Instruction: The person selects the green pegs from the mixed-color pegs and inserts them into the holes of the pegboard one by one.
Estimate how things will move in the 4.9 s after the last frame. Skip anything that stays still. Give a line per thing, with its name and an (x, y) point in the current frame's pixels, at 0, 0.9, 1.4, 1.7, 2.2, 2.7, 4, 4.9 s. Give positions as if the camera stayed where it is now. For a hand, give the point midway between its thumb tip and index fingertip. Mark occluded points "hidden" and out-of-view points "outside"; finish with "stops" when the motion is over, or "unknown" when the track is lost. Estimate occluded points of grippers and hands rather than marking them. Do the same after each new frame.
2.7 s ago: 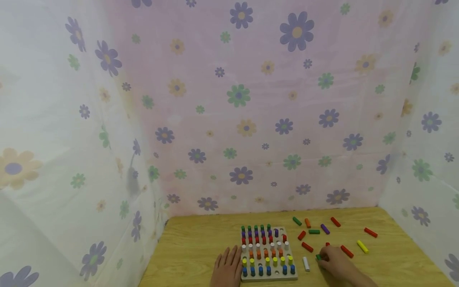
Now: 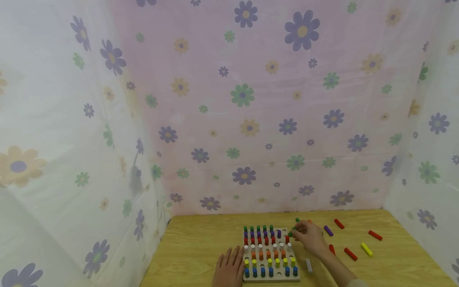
green wooden peg: (292, 232) (283, 227) (279, 227) stops
right hand: (288, 231) (279, 223) (275, 223) (274, 223) (275, 224) (274, 225) (273, 224) (295, 224)

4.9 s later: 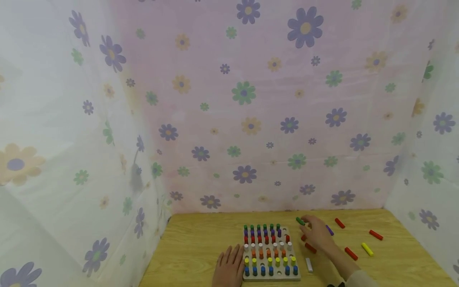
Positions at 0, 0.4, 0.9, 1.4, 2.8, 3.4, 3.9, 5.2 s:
green wooden peg: (317, 233) (317, 233) (317, 233) (318, 233) (315, 232) (316, 233) (316, 230) (299, 227)
right hand: (295, 223) (305, 225) (313, 228) (315, 232) (313, 235) (312, 237) (313, 235) (294, 229)

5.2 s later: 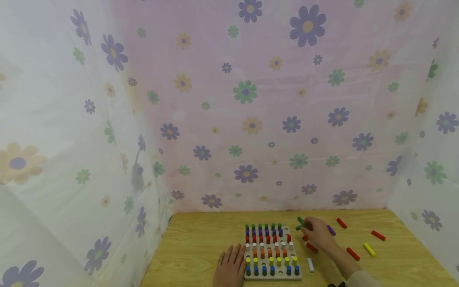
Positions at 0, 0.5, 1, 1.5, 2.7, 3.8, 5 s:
green wooden peg: (301, 227) (292, 226) (289, 226) stops
right hand: (296, 228) (288, 226) (284, 225) (283, 227) (282, 227) (299, 224) (297, 221)

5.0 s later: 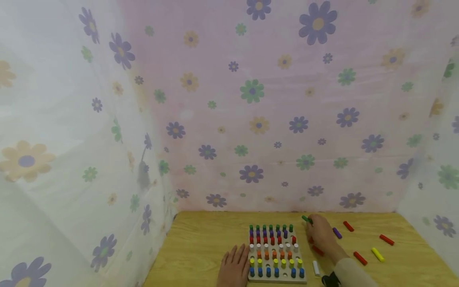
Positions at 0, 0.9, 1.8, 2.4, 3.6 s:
green wooden peg: (307, 219) (306, 228) (295, 234) stops
right hand: (303, 223) (302, 228) (290, 231) stops

